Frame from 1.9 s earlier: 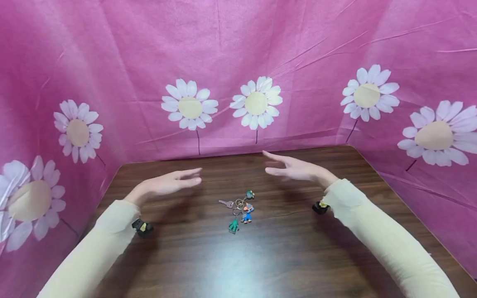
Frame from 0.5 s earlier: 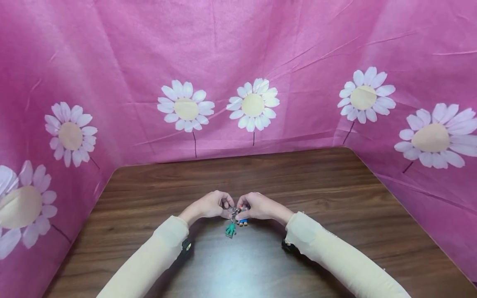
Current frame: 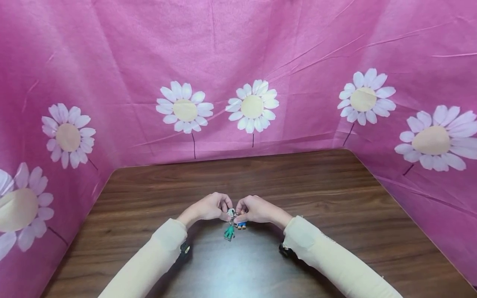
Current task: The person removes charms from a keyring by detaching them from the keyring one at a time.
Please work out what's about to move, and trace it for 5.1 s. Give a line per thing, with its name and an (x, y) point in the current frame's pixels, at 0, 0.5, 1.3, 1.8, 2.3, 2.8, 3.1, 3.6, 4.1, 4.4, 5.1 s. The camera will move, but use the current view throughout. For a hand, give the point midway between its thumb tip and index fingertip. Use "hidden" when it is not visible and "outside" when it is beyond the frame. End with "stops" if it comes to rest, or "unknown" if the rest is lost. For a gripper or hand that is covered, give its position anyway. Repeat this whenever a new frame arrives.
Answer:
keyring with key and colorful charms: (233, 220) (235, 216) (237, 202) (237, 204) (238, 209) (239, 210) (237, 207) (231, 207) (230, 207) (236, 215) (235, 212)
green and white figure charm: hidden hidden (251, 213) (252, 216) (254, 218) (255, 220) (254, 220) (257, 206) (256, 208) (256, 209) (239, 210)
left hand: (234, 217) (235, 206) (228, 195) (222, 201) (238, 213) (234, 211) (231, 204) (231, 202) (231, 201) (235, 210) (236, 206)
right hand: (240, 221) (242, 215) (239, 208) (241, 213) (241, 217) (244, 221) (245, 220) (245, 210) (244, 203) (244, 205) (244, 207)

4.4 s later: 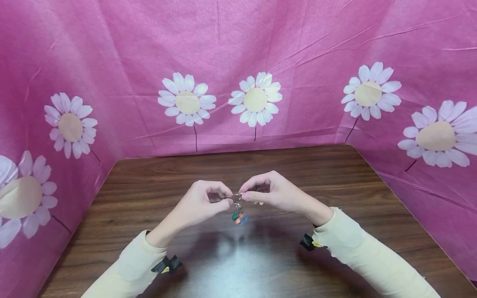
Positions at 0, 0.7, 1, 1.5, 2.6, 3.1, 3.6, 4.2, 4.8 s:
green and white figure charm: (259, 202) (242, 203) (240, 207) (246, 202) (255, 209) (261, 204) (255, 209) stops
left hand: (237, 203) (238, 199) (238, 197) (238, 199) (240, 194) (239, 199) (238, 195) stops

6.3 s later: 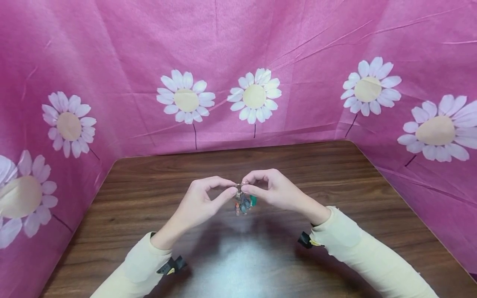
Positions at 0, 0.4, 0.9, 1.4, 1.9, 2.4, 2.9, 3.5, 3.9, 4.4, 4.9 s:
green and white figure charm: (253, 200) (251, 201) (253, 204) (256, 208) (259, 204) (258, 204) (254, 209) stops
left hand: (242, 192) (239, 191) (239, 193) (241, 196) (239, 197) (238, 198) (239, 196) (240, 193) (240, 193) (240, 201) (239, 201)

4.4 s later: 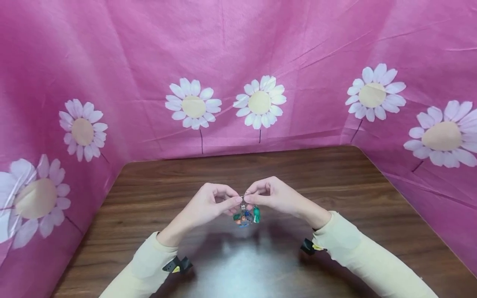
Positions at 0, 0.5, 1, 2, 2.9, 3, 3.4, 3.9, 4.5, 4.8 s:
keyring with key and colorful charms: (243, 213) (243, 211) (243, 208) (240, 201) (245, 209) (246, 209) (245, 205) (240, 201) (241, 206) (243, 206)
green and white figure charm: (256, 214) (259, 212) (267, 205) (262, 204) (269, 205) (269, 205) (268, 203) (264, 208) (265, 202) (266, 201)
left hand: (246, 204) (244, 204) (244, 200) (241, 195) (248, 200) (248, 199) (246, 195) (241, 192) (242, 197) (243, 203)
right hand: (248, 203) (251, 198) (251, 196) (249, 197) (253, 199) (253, 198) (253, 195) (248, 200) (251, 194) (251, 193)

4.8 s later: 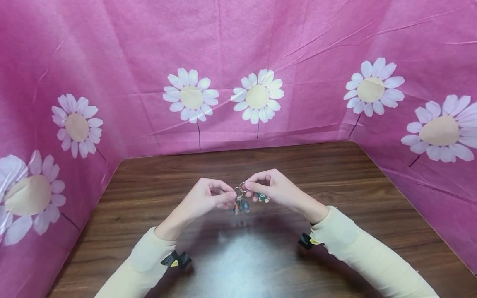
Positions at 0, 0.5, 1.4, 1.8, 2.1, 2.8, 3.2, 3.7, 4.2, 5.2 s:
keyring with key and colorful charms: (240, 202) (242, 206) (244, 210) (243, 207) (241, 202) (244, 209) (243, 213) (237, 209) (238, 212) (241, 208)
green and white figure charm: (263, 197) (263, 199) (263, 200) (263, 195) (264, 197) (264, 200) (265, 204) (260, 210) (259, 208) (262, 202)
right hand: (248, 189) (249, 189) (248, 192) (249, 187) (250, 191) (250, 195) (251, 200) (250, 208) (248, 204) (250, 196)

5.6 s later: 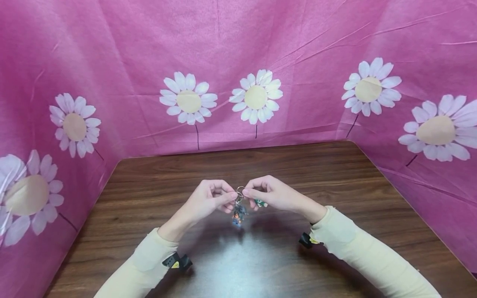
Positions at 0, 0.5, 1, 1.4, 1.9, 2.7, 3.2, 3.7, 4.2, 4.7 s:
keyring with key and colorful charms: (238, 210) (234, 197) (235, 202) (231, 213) (234, 216) (234, 218) (234, 217) (237, 214) (242, 212) (248, 212)
green and white figure charm: (261, 203) (259, 209) (251, 199) (272, 186) (285, 188) (282, 185) stops
left hand: (241, 199) (236, 190) (235, 194) (233, 205) (235, 208) (235, 210) (236, 209) (238, 206) (243, 201) (249, 201)
right hand: (249, 199) (246, 208) (255, 185) (273, 173) (287, 174) (284, 178) (285, 175) (285, 175) (283, 171) (251, 210)

